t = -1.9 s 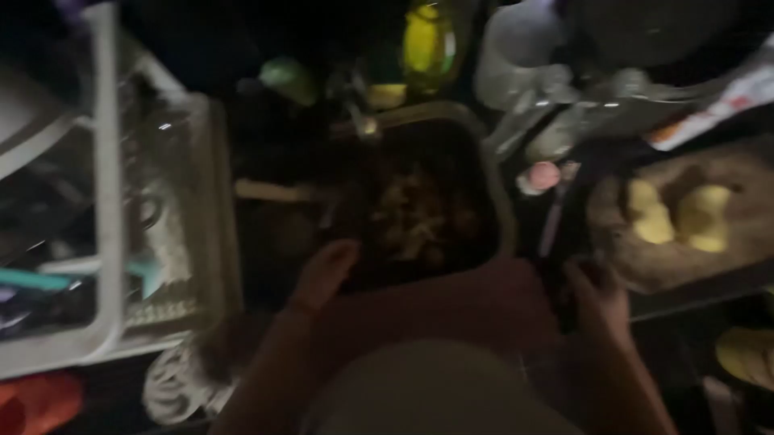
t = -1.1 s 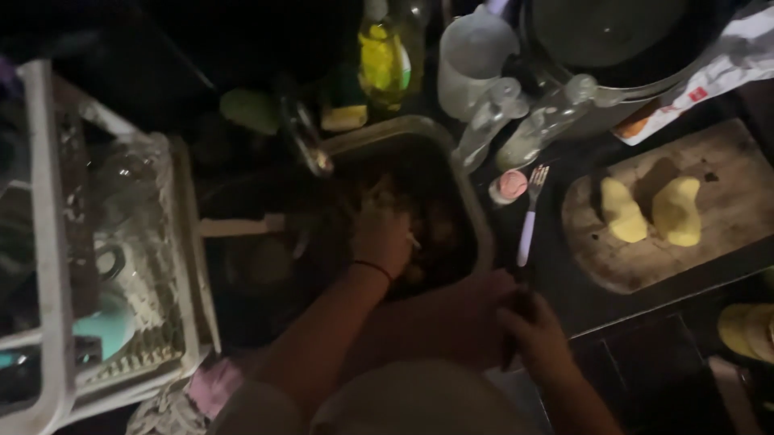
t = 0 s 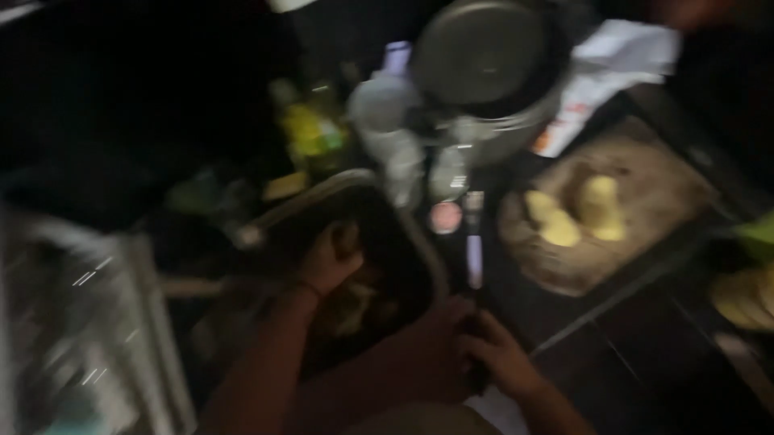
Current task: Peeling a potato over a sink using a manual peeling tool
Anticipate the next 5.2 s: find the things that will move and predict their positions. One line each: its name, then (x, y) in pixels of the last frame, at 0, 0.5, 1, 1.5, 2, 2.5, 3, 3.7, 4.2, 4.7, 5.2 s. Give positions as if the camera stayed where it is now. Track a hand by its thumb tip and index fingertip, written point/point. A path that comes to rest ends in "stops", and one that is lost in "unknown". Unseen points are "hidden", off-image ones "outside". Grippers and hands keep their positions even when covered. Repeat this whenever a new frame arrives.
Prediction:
black vegetable peeler: (473, 332) (478, 315) (466, 314) (423, 287) (341, 241) (351, 284) (367, 261) (342, 294) (344, 256) (362, 241) (358, 247)
large oval potato: (346, 239) (304, 275) (308, 265) (313, 268) (315, 272) (317, 263) (323, 269) (312, 266) (325, 271) (325, 273) (325, 261)
left hand: (359, 254)/(344, 224) (301, 264)/(292, 254) (272, 257)/(298, 254) (288, 248)/(315, 250) (320, 258)/(298, 255) (311, 256)/(303, 244) (290, 246)/(310, 256) (286, 238)/(309, 252) (298, 247)/(312, 260) (319, 261)/(313, 260) (339, 285)/(304, 241)
right hand: (461, 340)/(463, 321) (468, 322)/(464, 296) (458, 312)/(456, 295) (414, 281)/(411, 272) (330, 239)/(348, 237) (351, 305)/(366, 307) (392, 291)/(372, 278) (332, 290)/(350, 302) (340, 259)/(353, 269) (362, 253)/(375, 279) (365, 253)/(373, 266)

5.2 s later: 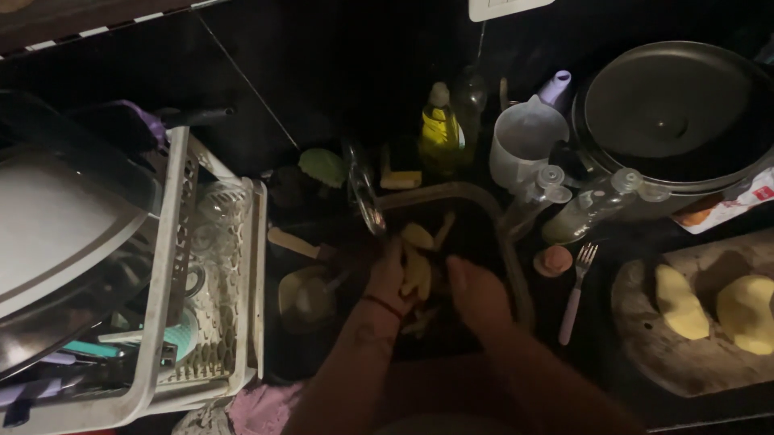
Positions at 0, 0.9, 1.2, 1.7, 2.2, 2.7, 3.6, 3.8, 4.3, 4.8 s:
black vegetable peeler: (447, 259) (458, 272) (459, 270) (480, 294) (553, 309) (457, 261) (424, 303) (456, 258) (437, 288) (454, 262)
large oval potato: (415, 262) (412, 258) (407, 261) (403, 270) (403, 285) (418, 290) (400, 260) (407, 269) (404, 265) (422, 284)
left hand: (421, 289)/(401, 237) (417, 274)/(413, 246) (407, 268)/(398, 249) (419, 282)/(414, 259) (399, 282)/(402, 271) (427, 301)/(420, 269) (409, 257)/(407, 256) (410, 239)/(419, 251) (404, 248)/(409, 250) (423, 265)/(423, 263)
right hand: (454, 267)/(455, 281) (431, 262)/(464, 259) (439, 270)/(454, 275) (465, 294)/(469, 290) (532, 312)/(545, 310) (453, 261)/(471, 276) (430, 314)/(433, 323) (451, 271)/(461, 270) (431, 298)/(436, 304) (452, 293)/(453, 292)

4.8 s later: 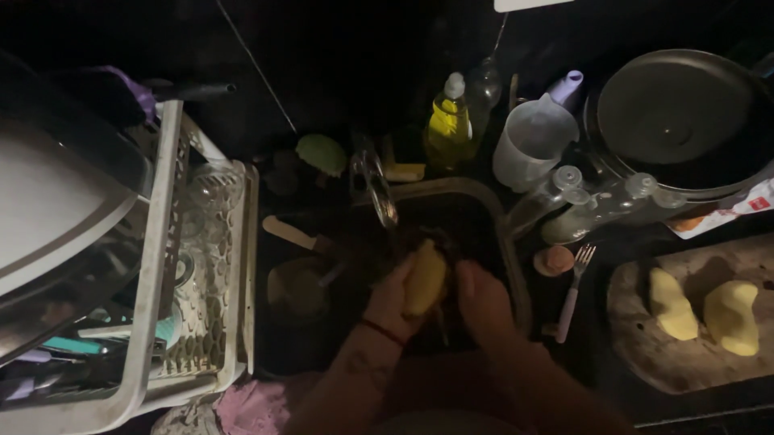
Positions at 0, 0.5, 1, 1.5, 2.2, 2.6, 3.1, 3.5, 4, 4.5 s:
black vegetable peeler: (453, 257) (448, 244) (437, 253) (457, 269) (455, 263) (446, 278) (422, 304) (448, 243) (452, 239) (437, 282)
large oval potato: (423, 279) (421, 268) (412, 256) (412, 263) (427, 286) (409, 266) (405, 264) (420, 273) (413, 271) (414, 256)
left hand: (426, 260)/(424, 258) (437, 294)/(417, 242) (419, 256)/(402, 251) (427, 274)/(409, 240) (446, 284)/(422, 257) (430, 274)/(407, 235) (442, 277)/(416, 229) (432, 284)/(404, 243) (412, 232)/(429, 248) (394, 235)/(401, 257)
right hand: (450, 289)/(450, 288) (456, 242)/(455, 260) (440, 284)/(454, 280) (480, 300)/(467, 275) (438, 264)/(465, 261) (444, 272)/(450, 277) (408, 307)/(432, 310) (444, 256)/(456, 257) (454, 243)/(458, 258) (434, 293)/(443, 302)

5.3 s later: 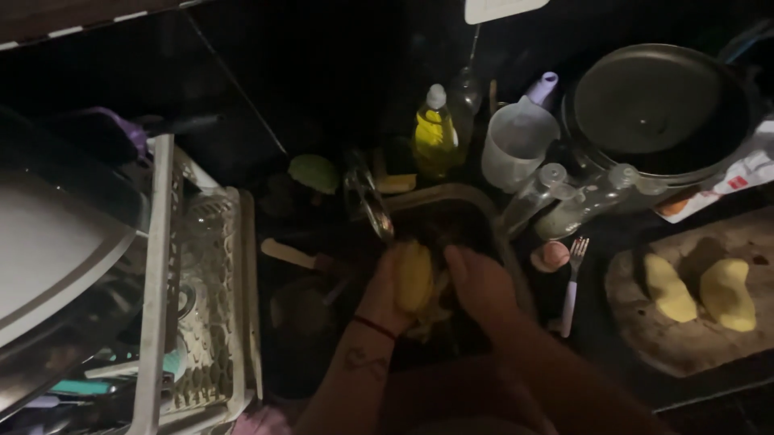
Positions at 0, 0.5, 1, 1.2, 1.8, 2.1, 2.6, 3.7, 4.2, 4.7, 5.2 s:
black vegetable peeler: (447, 250) (460, 286) (455, 297) (454, 309) (456, 324) (439, 339) (430, 330) (468, 284) (440, 275) (465, 286) (467, 292)
large oval potato: (414, 277) (411, 274) (421, 292) (426, 298) (427, 321) (422, 319) (419, 304) (408, 265) (403, 293) (409, 260) (419, 252)
left hand: (426, 275)/(407, 247) (422, 295)/(408, 258) (437, 324)/(424, 269) (431, 340)/(420, 274) (437, 328)/(440, 321) (424, 326)/(424, 302) (421, 314)/(416, 283) (421, 296)/(414, 259) (392, 249)/(409, 261) (395, 232)/(394, 245) (410, 229)/(408, 222)
right hand: (449, 257)/(455, 273) (460, 294)/(457, 289) (428, 302)/(439, 285) (427, 311)/(447, 298) (430, 328)/(452, 319) (414, 340)/(432, 321) (404, 331)/(429, 315) (423, 283)/(470, 270) (400, 301)/(441, 257) (448, 282)/(470, 273) (444, 299)/(455, 285)

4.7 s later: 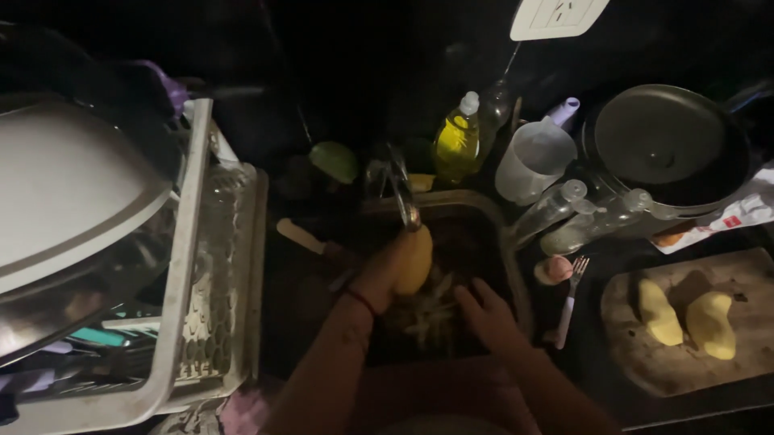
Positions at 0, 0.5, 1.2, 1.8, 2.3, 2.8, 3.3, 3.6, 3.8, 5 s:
black vegetable peeler: (468, 290) (473, 294) (453, 279) (441, 276) (445, 265) (429, 248) (475, 282) (508, 317) (543, 328) (722, 321)
large oval potato: (414, 260) (430, 251) (426, 269) (416, 271) (406, 268) (402, 261) (434, 289) (457, 323) (485, 326) (687, 274)
left hand: (405, 230)/(399, 244) (426, 227)/(421, 221) (422, 236)/(422, 247) (421, 247)/(424, 253) (432, 268)/(416, 256) (427, 269)/(413, 243) (453, 278)/(435, 282) (445, 296)/(455, 299) (446, 323)/(469, 301) (417, 333)/(409, 308)
right hand: (454, 284)/(473, 278) (451, 299)/(461, 287) (437, 294)/(460, 278) (414, 281)/(447, 263) (425, 263)/(444, 256) (413, 249)/(434, 232) (450, 293)/(461, 276) (477, 331)/(478, 305) (516, 333)/(521, 309) (697, 308)/(705, 280)

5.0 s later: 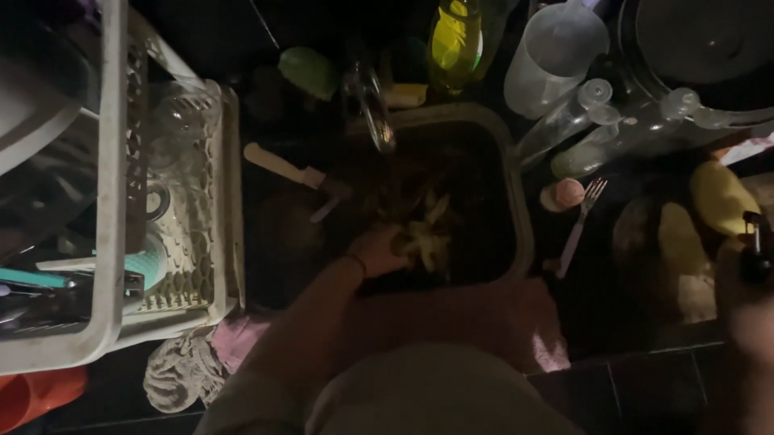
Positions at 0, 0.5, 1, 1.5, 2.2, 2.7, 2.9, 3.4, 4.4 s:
black vegetable peeler: (755, 251) (588, 269) (490, 255) (456, 207) (443, 195) (454, 185) (439, 221) (449, 188) (458, 190)
smaller brown potato: (402, 244) (405, 228) (415, 216) (423, 225) (419, 221) (417, 209) (419, 209) (415, 218) (419, 219)
left hand: (412, 262)/(405, 237) (405, 201)/(415, 212) (419, 189)/(419, 202) (421, 193)/(427, 199) (432, 205)/(403, 186) (426, 180)/(418, 188) (421, 222)/(411, 187) (406, 180)/(423, 193) (434, 235)/(407, 184)
right hand: (727, 237)/(745, 204) (562, 270)/(568, 253) (476, 256)/(487, 238) (440, 207)/(461, 221) (443, 201)/(457, 198) (448, 185)/(463, 183) (429, 235)/(444, 229) (442, 197)/(460, 187) (444, 187)/(469, 185)

